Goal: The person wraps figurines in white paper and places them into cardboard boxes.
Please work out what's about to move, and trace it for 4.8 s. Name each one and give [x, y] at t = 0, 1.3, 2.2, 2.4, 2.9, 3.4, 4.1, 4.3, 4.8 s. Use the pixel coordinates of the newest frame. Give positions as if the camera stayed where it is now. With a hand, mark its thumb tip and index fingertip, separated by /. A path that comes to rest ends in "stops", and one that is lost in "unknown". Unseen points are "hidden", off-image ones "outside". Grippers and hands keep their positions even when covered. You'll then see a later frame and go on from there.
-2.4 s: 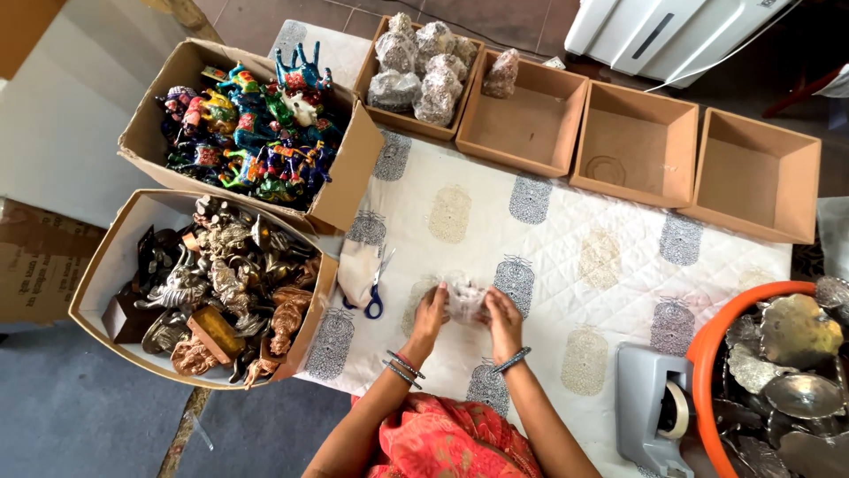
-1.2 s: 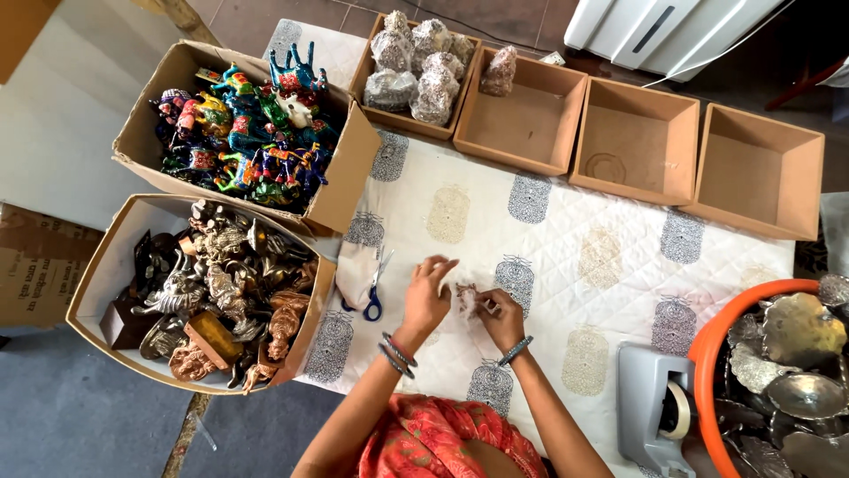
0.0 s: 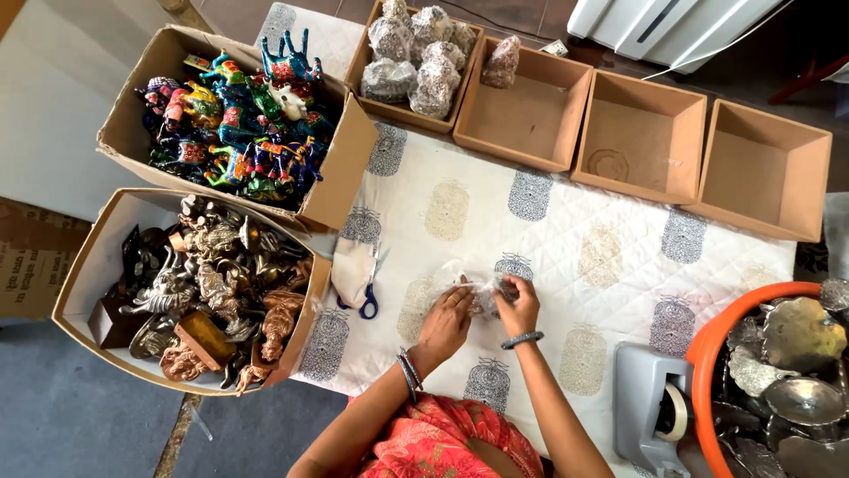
small figurine in bubble wrap: [475, 295] [469, 290] [474, 295] [464, 289] [456, 294] [458, 291] [472, 281] [472, 276] [466, 298]
left hand: [466, 314]/[471, 294] [460, 316]/[468, 293] [457, 314]/[463, 294] [456, 314]/[464, 296] [429, 301]/[428, 281] [447, 298]/[442, 297] [458, 326]/[466, 299] [457, 328]/[467, 303] [458, 316]/[464, 300]
right hand: [492, 290]/[501, 277] [479, 283]/[481, 278] [488, 310]/[495, 286] [477, 306]/[475, 295] [469, 304]/[469, 294] [466, 304]/[468, 294] [474, 289]/[487, 269] [461, 285]/[492, 242] [483, 300]/[478, 288]

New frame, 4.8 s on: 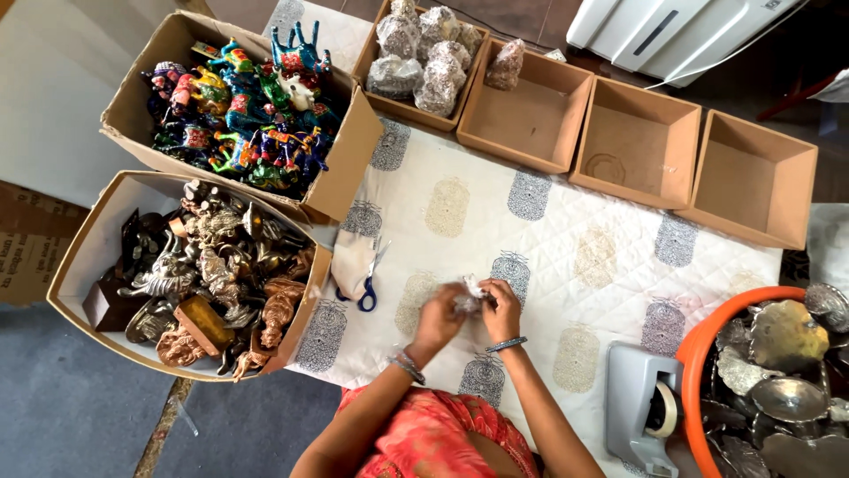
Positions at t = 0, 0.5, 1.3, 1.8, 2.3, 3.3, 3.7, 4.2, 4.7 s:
left hand: [460, 312]/[467, 297] [470, 304]/[465, 299] [471, 300]/[464, 293] [469, 312]/[461, 291] [462, 305]/[468, 296] [463, 312]/[462, 300] [472, 314]/[461, 298] [475, 317]/[465, 298] [460, 303]/[452, 291]
right hand: [486, 298]/[482, 285] [486, 296]/[484, 283] [484, 316]/[480, 300] [477, 311]/[494, 298] [476, 306]/[481, 306] [472, 313]/[480, 301] [485, 301]/[490, 292] [481, 307]/[496, 296] [538, 392]/[539, 386]

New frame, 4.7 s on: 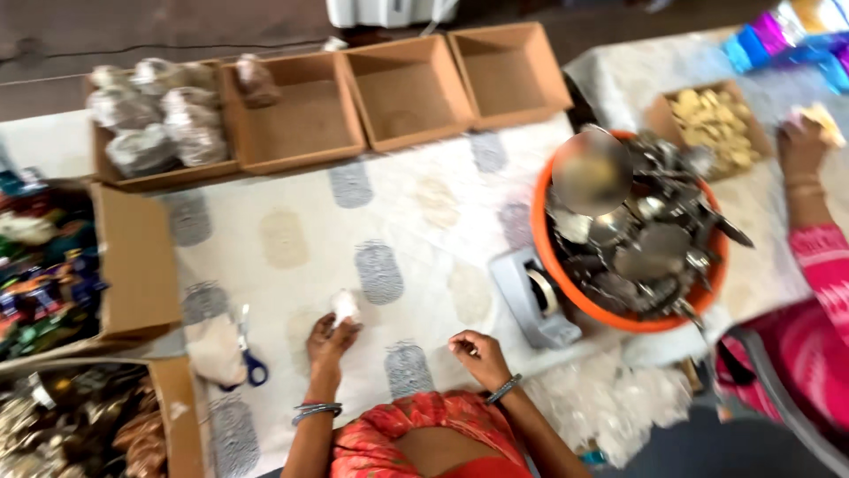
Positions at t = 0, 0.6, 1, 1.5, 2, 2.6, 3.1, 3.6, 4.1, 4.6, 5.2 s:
strip of clear tape: hidden hidden hidden [566, 327] [579, 352] [527, 350] [359, 307] [363, 307] hidden hidden hidden
left hand: [349, 320]/[339, 314] [349, 318]/[338, 312] [350, 318]/[338, 311] [348, 319]/[336, 312] [348, 316]/[336, 311] [358, 318]/[344, 310] [366, 324]/[339, 309] [366, 323]/[343, 311] [355, 321]/[345, 310] stops
right hand: [454, 348]/[453, 343] [567, 325]/[570, 321] [566, 326]/[569, 325] [573, 323]/[574, 323] [581, 351]/[581, 356] [527, 355]/[532, 361] [359, 310]/[368, 312] [361, 313]/[374, 310] [369, 311]/[376, 306] [358, 310]/[369, 288] [364, 313]/[374, 288]

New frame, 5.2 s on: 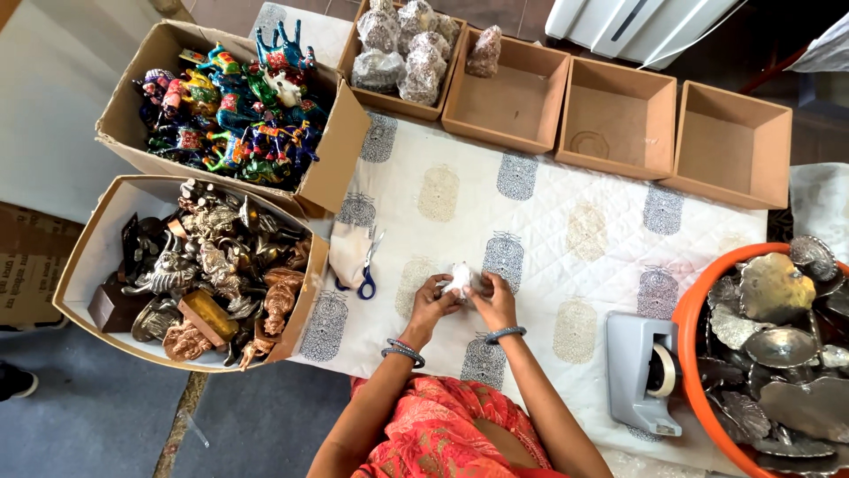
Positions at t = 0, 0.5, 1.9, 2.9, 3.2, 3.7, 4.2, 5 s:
small figurine in bubble wrap: [460, 280] [455, 280] [457, 278] [462, 278] [460, 283] [459, 282] [453, 279] [471, 307]
strip of clear tape: hidden hidden [659, 420] [631, 452] [489, 309] [467, 289] [464, 299] hidden
left hand: [456, 292]/[452, 278] [446, 289]/[446, 274] [449, 285]/[448, 272] [451, 288]/[449, 275] [452, 293]/[449, 279] [451, 293]/[450, 277] [445, 288]/[444, 273] [449, 296]/[461, 302]
right hand: [467, 288]/[485, 272] [535, 338]/[537, 330] [671, 427]/[673, 426] [635, 455]/[639, 457] [499, 312]/[502, 313] [463, 288]/[476, 290] [473, 295]/[478, 300] [480, 293]/[484, 292]

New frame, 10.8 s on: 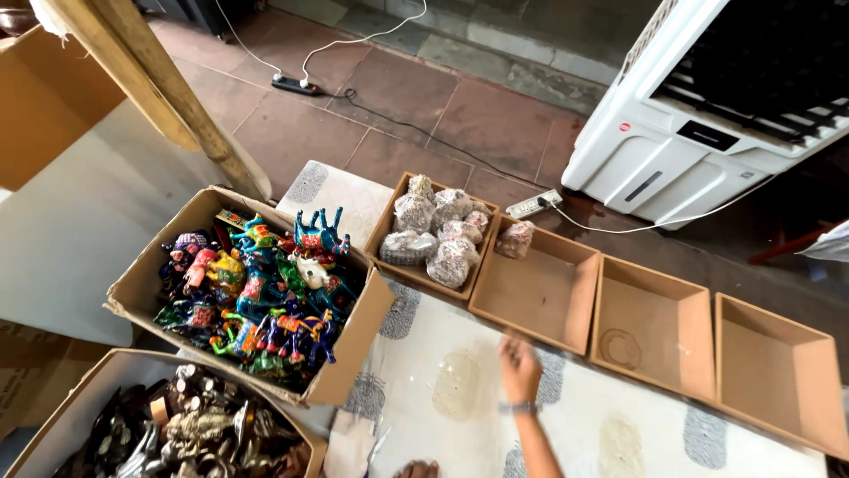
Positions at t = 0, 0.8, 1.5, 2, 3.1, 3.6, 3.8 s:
left hand: [439, 467]/[432, 442] outside outside/[146, 472] outside outside outside outside
right hand: [505, 343]/[509, 333] outside outside outside outside outside outside

